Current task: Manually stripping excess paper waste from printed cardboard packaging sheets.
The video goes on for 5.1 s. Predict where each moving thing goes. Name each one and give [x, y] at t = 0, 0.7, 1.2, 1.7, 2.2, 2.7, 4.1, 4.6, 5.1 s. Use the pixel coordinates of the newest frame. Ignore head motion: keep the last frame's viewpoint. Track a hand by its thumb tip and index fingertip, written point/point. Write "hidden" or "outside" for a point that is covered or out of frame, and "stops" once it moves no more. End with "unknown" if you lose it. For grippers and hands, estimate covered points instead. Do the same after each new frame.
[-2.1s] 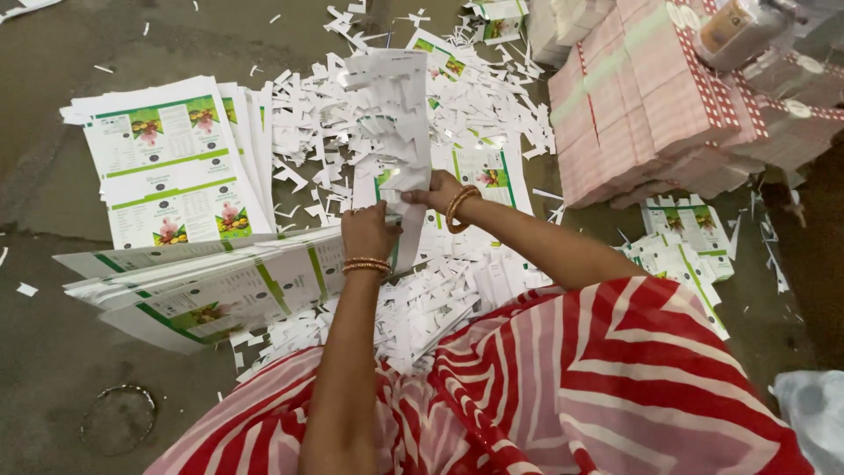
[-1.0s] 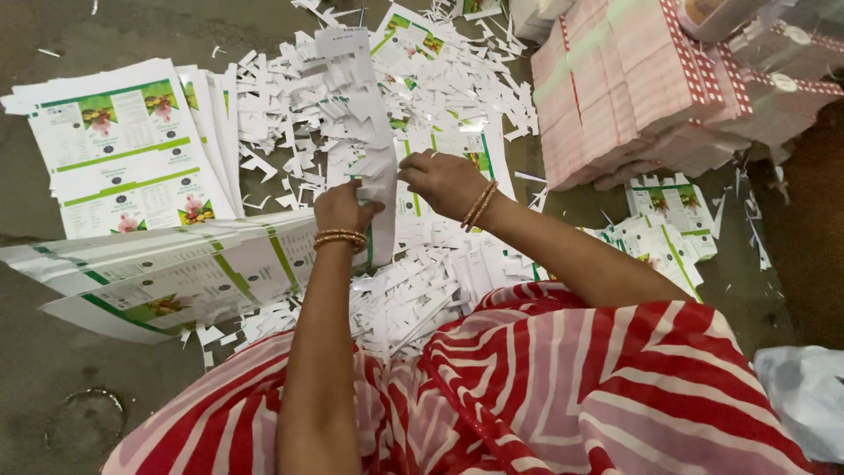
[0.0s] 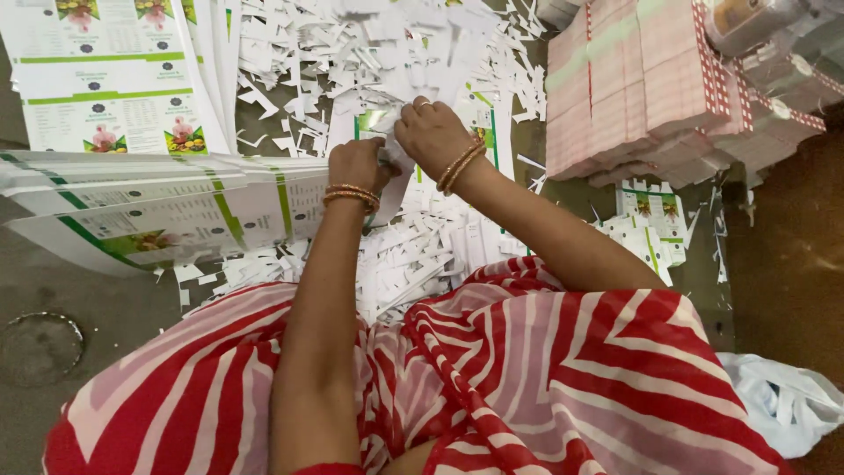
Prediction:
stack of printed green and white packaging sheets: [204, 208] [195, 201] [196, 200] [203, 216] [204, 213] [198, 208] [200, 211] [211, 205] [222, 207]
white paper waste strip: [415, 59] [404, 65] [408, 66] [395, 77] [409, 70] [410, 63] [403, 65] [421, 65] [413, 73]
left hand: [399, 174]/[383, 152] [400, 175]/[386, 147] [403, 175]/[386, 147] [402, 177]/[385, 154] [399, 179]/[386, 154] [401, 177]/[385, 155] [421, 192]/[391, 170] [419, 188]/[398, 170] [416, 178]/[397, 167]
right hand: [410, 145]/[409, 134] [418, 161]/[430, 155] [407, 163]/[435, 170] [414, 171]/[414, 187] [426, 180]/[422, 192] [430, 177]/[424, 187] [446, 177]/[445, 166] [426, 200]/[437, 194] [434, 178]/[428, 188]

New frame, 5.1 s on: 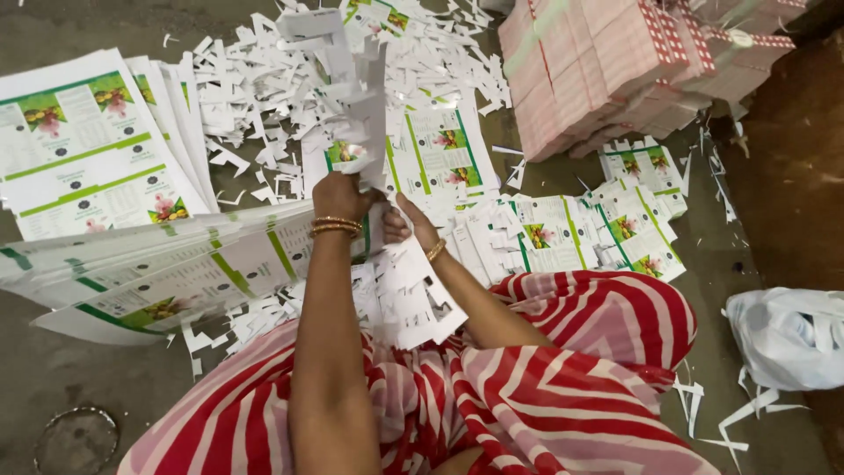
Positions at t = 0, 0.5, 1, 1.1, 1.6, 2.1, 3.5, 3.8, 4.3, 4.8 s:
stack of printed green and white packaging sheets: [204, 264] [206, 260] [196, 268] [196, 264] [190, 273] [195, 262] [197, 279] stops
white paper waste strip: [353, 99] [362, 104] [366, 105] [367, 102] [362, 118] [364, 113] [356, 99] [353, 98] [359, 103] [362, 107]
right hand: [398, 191]/[395, 201] [399, 206]/[404, 220] [404, 209]/[403, 225] [401, 211]/[406, 225] [414, 198]/[412, 206] [411, 200]/[419, 212] [406, 326]/[414, 314] [375, 357]/[378, 337] [400, 194]/[402, 171] [404, 212]/[416, 219]

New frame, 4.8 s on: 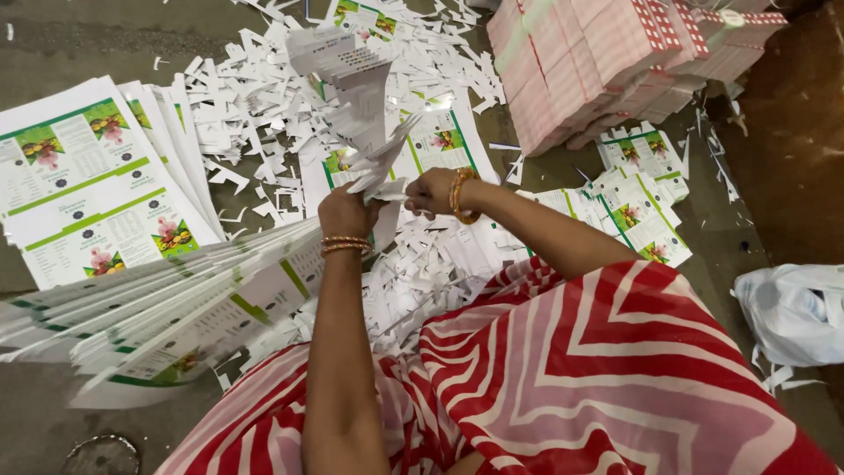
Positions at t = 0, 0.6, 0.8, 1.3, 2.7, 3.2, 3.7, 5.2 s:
stack of printed green and white packaging sheets: [218, 303] [214, 296] [215, 303] [234, 285] [220, 279] [222, 278] [230, 270] [230, 268]
white paper waste strip: [359, 112] [328, 102] [336, 112] [343, 108] [338, 107] [336, 104] [340, 105] [339, 117]
left hand: [386, 203]/[366, 193] [383, 202]/[354, 196] [386, 203]/[354, 201] [371, 190]/[335, 174] [363, 198]/[327, 170] [353, 186]/[326, 163] [350, 190]/[327, 165] [361, 204]/[340, 179]
right hand: [412, 211]/[425, 216] [405, 287]/[401, 266] [402, 212]/[400, 182] [407, 204]/[402, 187] [385, 204]/[390, 165] [390, 215]/[393, 187] [400, 227]/[394, 193] [412, 308]/[396, 304]

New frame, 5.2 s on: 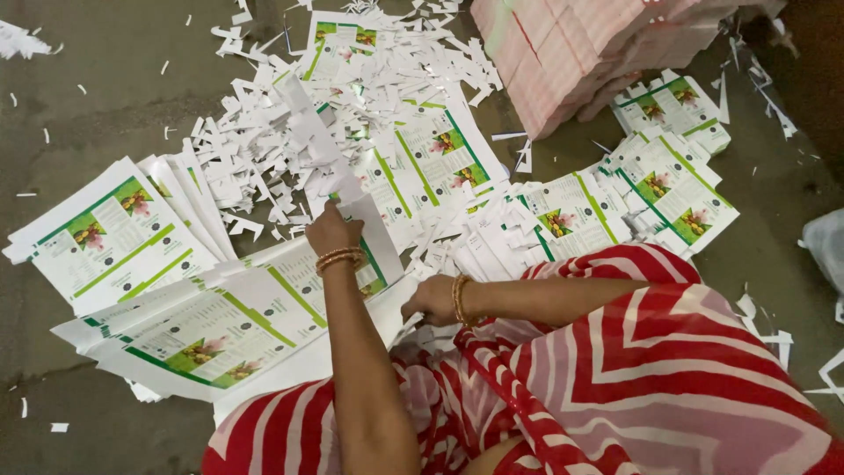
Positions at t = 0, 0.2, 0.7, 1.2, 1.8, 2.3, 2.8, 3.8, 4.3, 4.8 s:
white paper waste strip: [320, 145] [321, 144] [324, 146] [320, 150] [326, 142] [327, 141] [330, 141] [420, 125] hidden hidden
left hand: [360, 225]/[336, 204] [360, 224]/[336, 204] [365, 228]/[336, 208] [365, 221]/[333, 212] [368, 213]/[343, 204] [362, 217]/[333, 196] [364, 209]/[349, 224] [357, 205]/[346, 221] stops
right hand: [421, 322]/[406, 320] [414, 305]/[401, 300] [418, 272]/[408, 254] [409, 234]/[406, 211] [370, 201]/[366, 189] [363, 195]/[362, 180] [357, 207]/[360, 192] [372, 153]/[380, 155] [425, 211]/[445, 207] [354, 186]/[359, 176]

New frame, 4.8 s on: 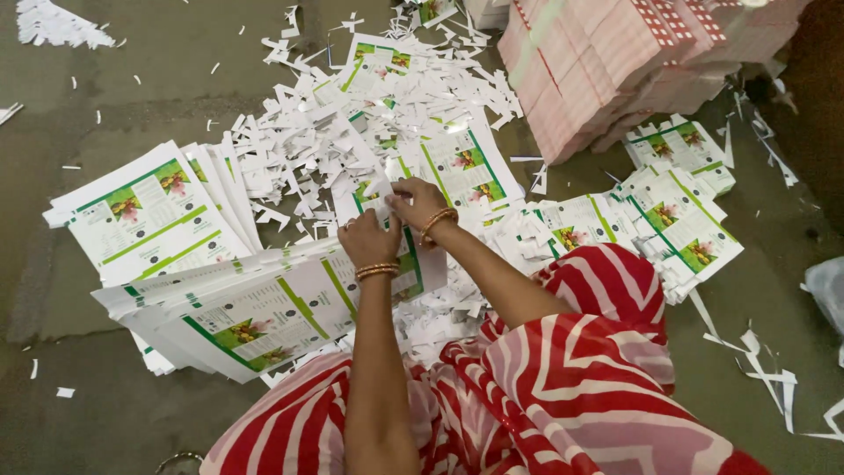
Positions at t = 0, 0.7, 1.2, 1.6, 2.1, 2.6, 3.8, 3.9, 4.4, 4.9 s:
right hand: [392, 194]/[397, 187] [385, 200]/[401, 198] [378, 200]/[382, 192] [373, 197]/[391, 193] [380, 198]/[397, 190] [381, 197]/[388, 194] [405, 186]/[406, 196] [405, 185]/[405, 196] [385, 193]/[406, 196] [386, 199]/[405, 198]

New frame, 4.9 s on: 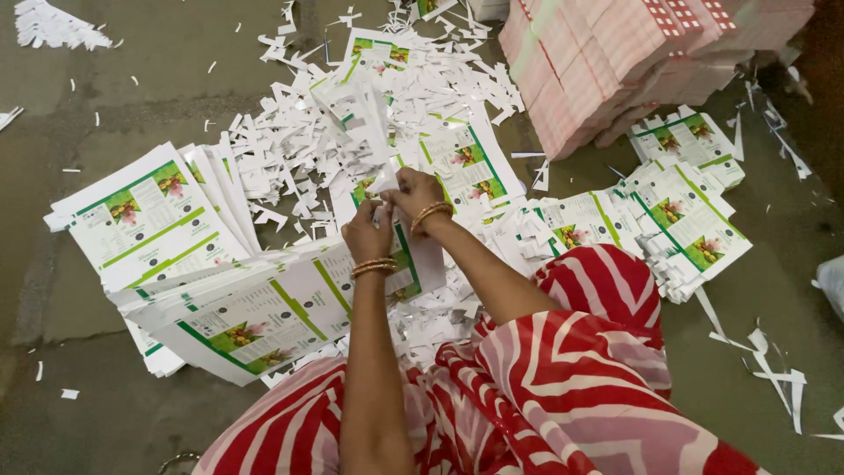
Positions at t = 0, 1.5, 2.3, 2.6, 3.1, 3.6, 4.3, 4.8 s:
stack of printed green and white packaging sheets: [280, 306] [277, 310] [279, 315] [274, 316] [287, 312] [304, 327] [333, 321] [337, 312]
left hand: [386, 208]/[378, 207] [395, 225]/[395, 222] [397, 221]/[389, 225] [401, 227]/[389, 237] [318, 305]/[284, 288] [123, 367]/[122, 374] [228, 401]/[210, 380] [243, 420]/[228, 410]
right hand: [383, 196]/[402, 194] [405, 167]/[405, 182] [471, 280]/[489, 272] [427, 278]/[434, 237] [404, 268]/[402, 247] [421, 274]/[419, 262] [426, 270]/[428, 265] [423, 245]/[429, 231]

